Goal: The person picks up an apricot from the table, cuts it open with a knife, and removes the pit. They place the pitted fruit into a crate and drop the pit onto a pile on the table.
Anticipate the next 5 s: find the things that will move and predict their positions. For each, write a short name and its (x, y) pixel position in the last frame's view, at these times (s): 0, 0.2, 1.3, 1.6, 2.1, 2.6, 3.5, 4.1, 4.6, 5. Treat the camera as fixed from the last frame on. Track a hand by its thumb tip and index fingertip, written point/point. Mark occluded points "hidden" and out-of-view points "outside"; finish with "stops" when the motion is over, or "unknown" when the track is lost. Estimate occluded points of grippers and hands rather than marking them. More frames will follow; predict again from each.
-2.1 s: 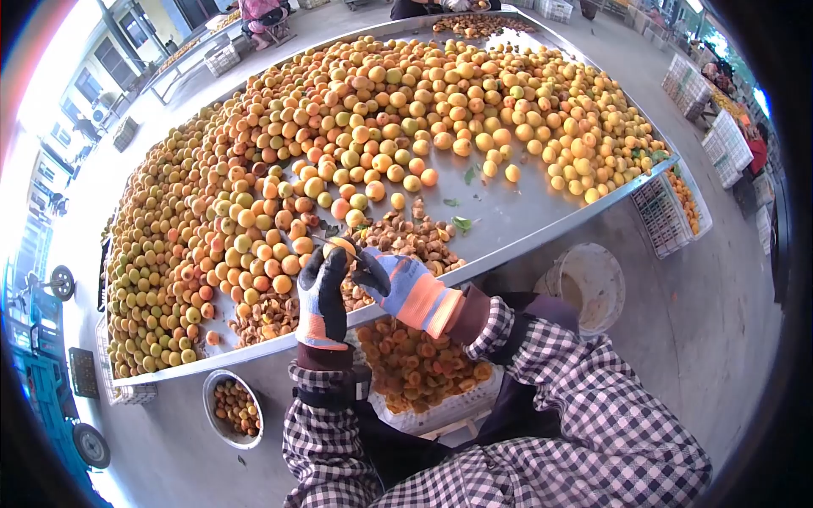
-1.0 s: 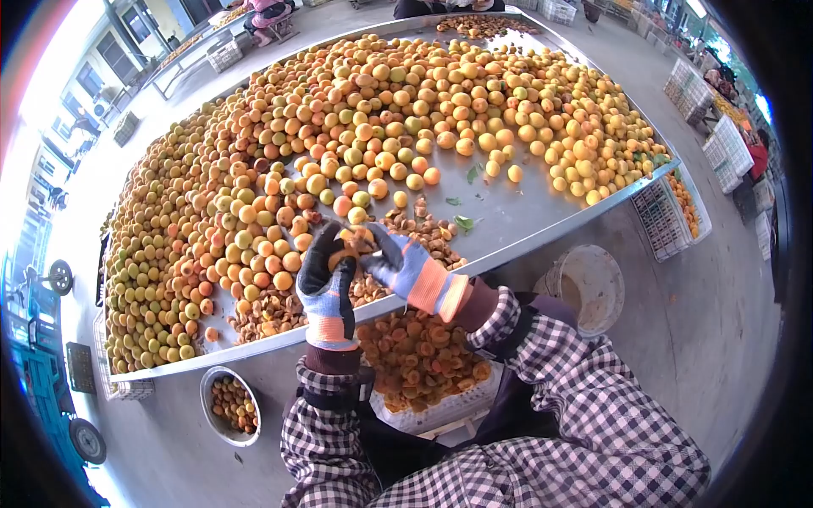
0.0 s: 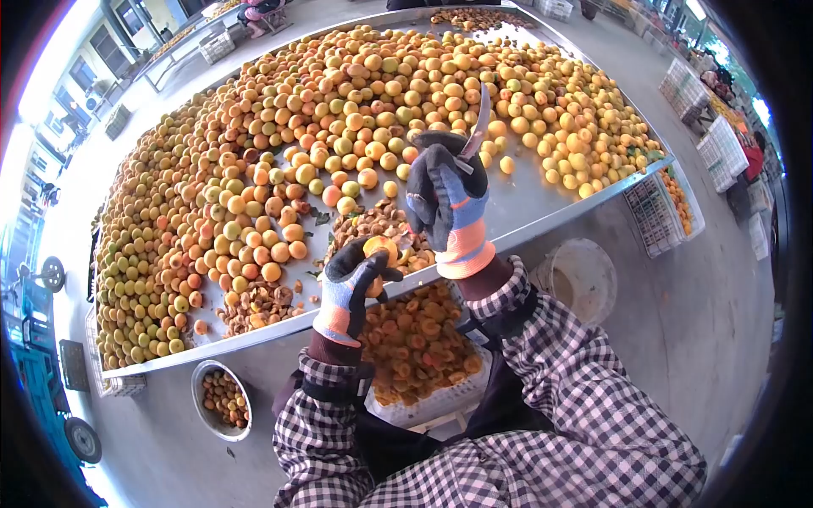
curved knife with red handle: (471, 146) (461, 151) (395, 203) (437, 146) (352, 179) (348, 199) (339, 245) (335, 242) (332, 239) (329, 237)
yellow-orange apricot: (380, 253) (386, 254) (362, 239) hidden hidden hidden hidden hidden hidden hidden
yellow-green apricot: (347, 206) (347, 206) (347, 206) (347, 206) (347, 206) (338, 203) (309, 242) stops
left hand: (382, 254)/(380, 239) (392, 260)/(387, 238) (377, 248)/(365, 226) (364, 243)/(349, 239) (345, 246)/(339, 242) (350, 274)/(349, 260) (312, 249)/(308, 224) (327, 247)/(313, 219) (320, 243)/(309, 222) (295, 237)/(314, 226)
right hand: (437, 149)/(423, 140) (422, 160)/(409, 148) (407, 169)/(401, 180) (414, 143)/(410, 147) (345, 193)/(352, 179) (344, 208)/(342, 184) (349, 262)/(339, 237) (341, 266)/(332, 245) stops

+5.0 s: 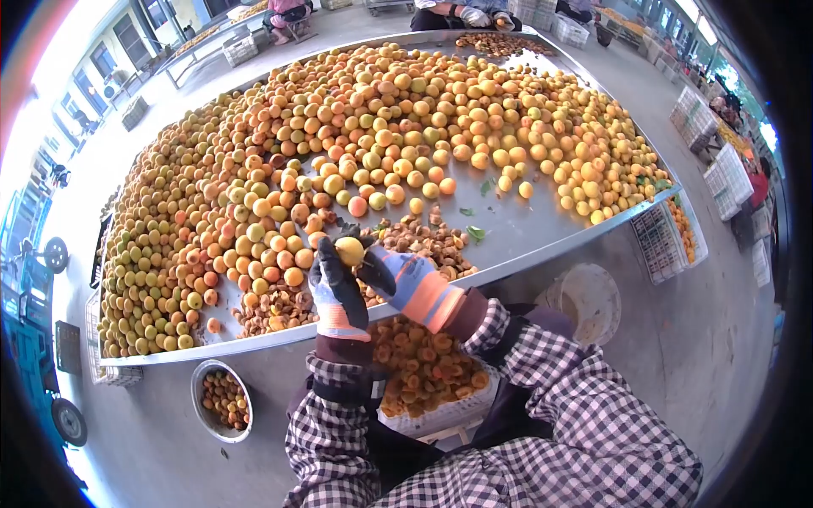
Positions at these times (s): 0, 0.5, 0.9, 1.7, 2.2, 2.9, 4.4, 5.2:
curved knife with red handle: (362, 246) (362, 247) (374, 245) (375, 239) (435, 186) (481, 184) (446, 169) (426, 184)
yellow-green apricot: (349, 250) (356, 241) (369, 241) (363, 253) (379, 260) (406, 269) (415, 311) hidden
reddish-orange apricot: (447, 185) (447, 185) (447, 185) (447, 185) (447, 185) hidden hidden (412, 199)
left hand: (333, 243)/(350, 234) (353, 241)/(375, 234) (367, 244)/(370, 230) (352, 272)/(356, 242) (378, 255)/(381, 245) (418, 278)/(414, 258) (417, 296)/(423, 284) (392, 271)/(387, 253)
right hand: (368, 278)/(363, 257) (366, 274)/(368, 249) (371, 268)/(379, 239) (374, 267)/(366, 249) (410, 210)/(406, 200) (454, 189)/(432, 188) (437, 177)/(447, 159) (416, 205)/(419, 185)

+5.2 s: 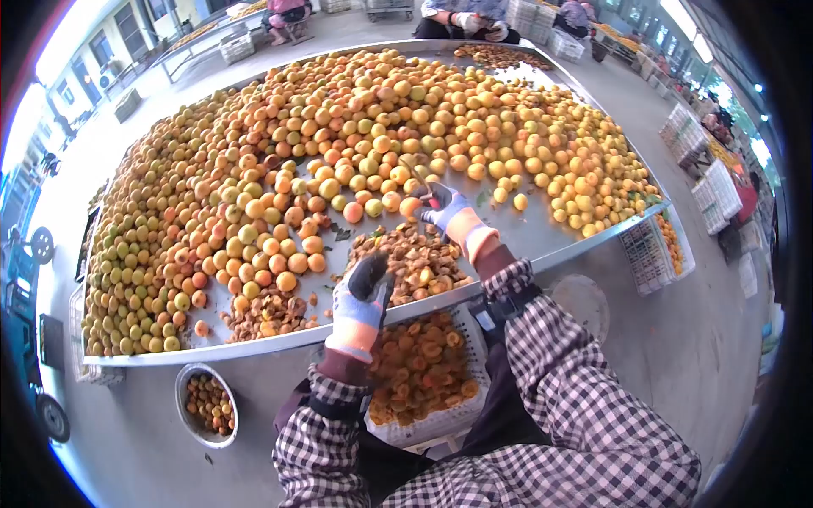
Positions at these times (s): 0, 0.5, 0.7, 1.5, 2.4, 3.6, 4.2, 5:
curved knife with red handle: (426, 192) (380, 249) (377, 255) (375, 267) hidden (391, 253) (392, 249) hidden
reddish-orange apricot: (410, 207) (356, 251) (351, 253) (354, 261) (370, 256) (375, 253) (378, 251) (360, 291)
left hand: (391, 279)/(387, 261) (364, 262)/(347, 236) (364, 265)/(346, 236) (367, 271)/(352, 244) (369, 256)/(375, 236) (372, 263)/(372, 251) (382, 266)/(377, 251) (367, 293)/(365, 279)
right hand: (415, 213)/(419, 193) (382, 264)/(375, 239) (387, 270)/(382, 249) (384, 291)/(377, 270) (379, 281)/(379, 242) (387, 262)/(381, 237) (388, 259)/(393, 236) (416, 212)/(408, 200)

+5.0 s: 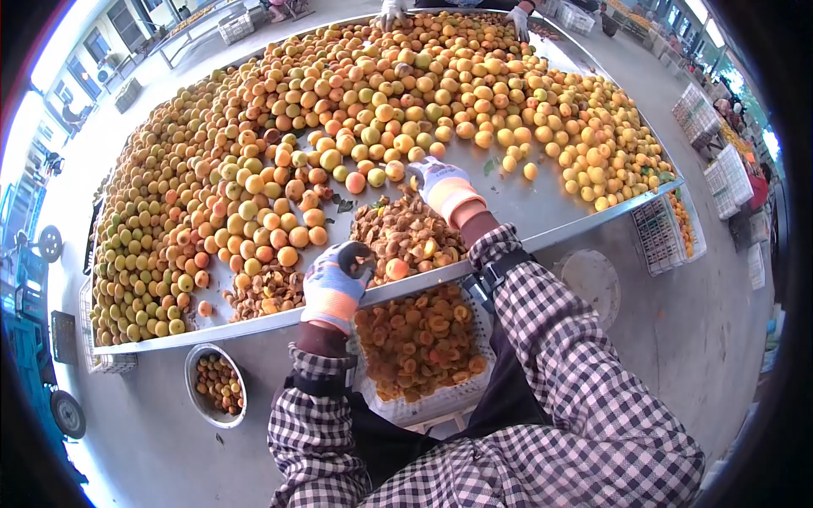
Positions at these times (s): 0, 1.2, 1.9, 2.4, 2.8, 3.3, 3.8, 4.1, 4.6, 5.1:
curved knife with red handle: hidden (443, 172) (387, 228) (381, 239) (374, 238) (367, 237) (372, 237) (389, 220) (411, 196) (491, 159)
reddish-orange apricot: (362, 264) (412, 302) hidden hidden hidden hidden hidden hidden hidden hidden
small yellow apricot: (415, 183) (424, 194) (362, 229) (364, 235) (364, 237) (358, 231) (365, 230) (378, 219) (385, 220) (408, 234)
left hand: (368, 267)/(366, 252) (416, 300)/(422, 283) (373, 241)/(363, 211) (378, 241)/(373, 215) (382, 241)/(377, 222) (370, 238)/(356, 220) (363, 234)/(366, 223) (368, 237)/(375, 218) (379, 233)/(385, 217) (408, 249)/(407, 227)
right hand: (420, 181)/(411, 169) (436, 186)/(428, 194) (392, 249)/(386, 227) (393, 265)/(382, 237) (383, 263)/(373, 241) (381, 260)/(376, 221) (381, 260)/(373, 214) (388, 248)/(376, 211) (399, 221)/(402, 187) (455, 166)/(437, 155)

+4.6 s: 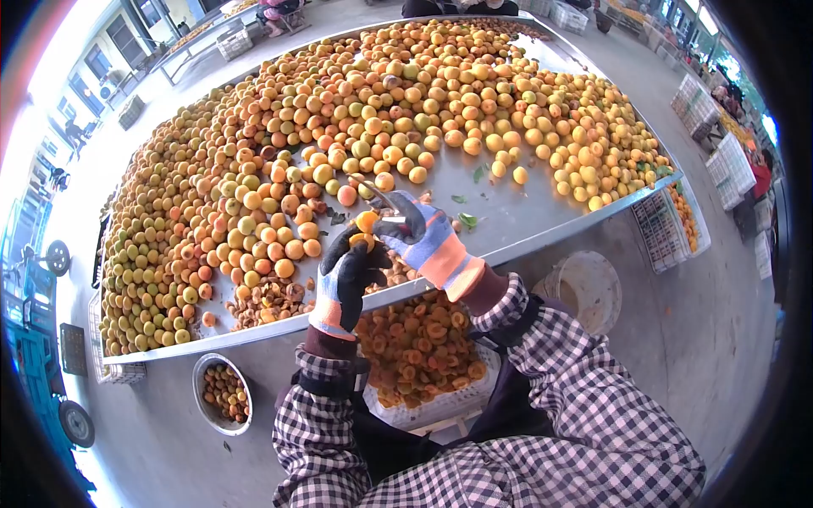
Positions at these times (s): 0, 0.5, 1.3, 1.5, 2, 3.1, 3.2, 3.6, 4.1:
curved knife with red handle: (390, 207) (457, 167) (424, 161) (434, 155) (411, 199) (377, 170) (363, 192) (364, 232) (360, 247)
small yellow apricot: (365, 231) (388, 244) (378, 251) (376, 248) (380, 247) hidden hidden hidden hidden
orange apricot: (385, 182) (385, 182) (385, 182) (385, 182) (385, 182) (359, 192) (348, 216) (327, 240) (339, 244)
left hand: (361, 243)/(368, 228) (391, 258)/(391, 236) (387, 255)/(388, 244) (386, 254)/(385, 240) (393, 248)/(391, 237) (346, 259)/(333, 233) (346, 257)/(321, 227) (334, 244)/(334, 223) (348, 250)/(350, 227)
right hand: (378, 232)/(381, 199) (420, 176)/(406, 167) (386, 179)/(379, 168) (414, 154)/(398, 160) (427, 165)/(413, 175) (366, 195)/(369, 182) (353, 215)/(353, 202) (364, 254)/(353, 233) (366, 272)/(354, 249)

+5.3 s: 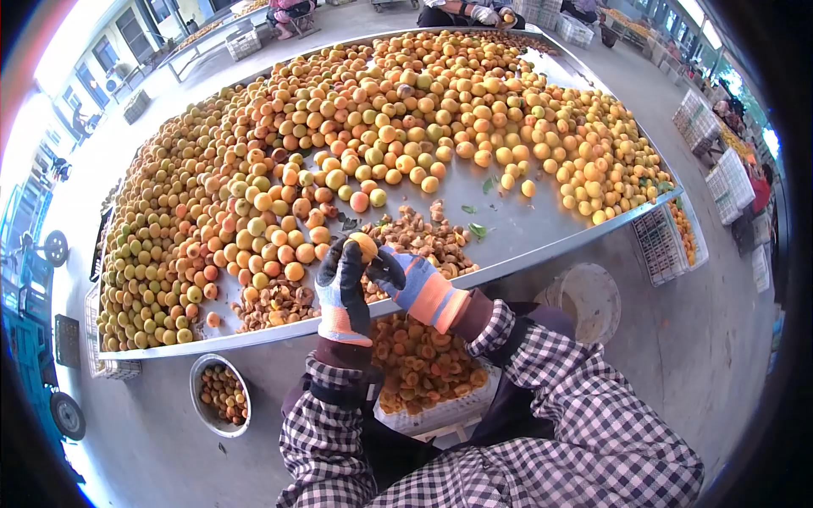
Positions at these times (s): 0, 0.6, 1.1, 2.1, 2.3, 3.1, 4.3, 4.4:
curved knife with red handle: (373, 262) (375, 251) (369, 250) (391, 243) (387, 245) (459, 191) (449, 191) (460, 179)
orange apricot: (362, 248) (371, 244) (368, 248) (377, 244) (376, 244) (385, 257) (397, 263) (401, 259)
left hand: (351, 247)/(357, 236) (375, 251)/(371, 231) (377, 260)/(362, 230) (380, 263)/(369, 225) (379, 259)/(369, 222) (396, 267)/(391, 235) (410, 264)/(397, 239) (412, 266)/(399, 241)
right hand: (371, 278)/(367, 259) (378, 267)/(382, 221) (371, 274)/(370, 233) (387, 255)/(382, 236) (380, 256)/(383, 242) (416, 196)/(414, 187) (406, 202)/(410, 192) (418, 189)/(420, 181)

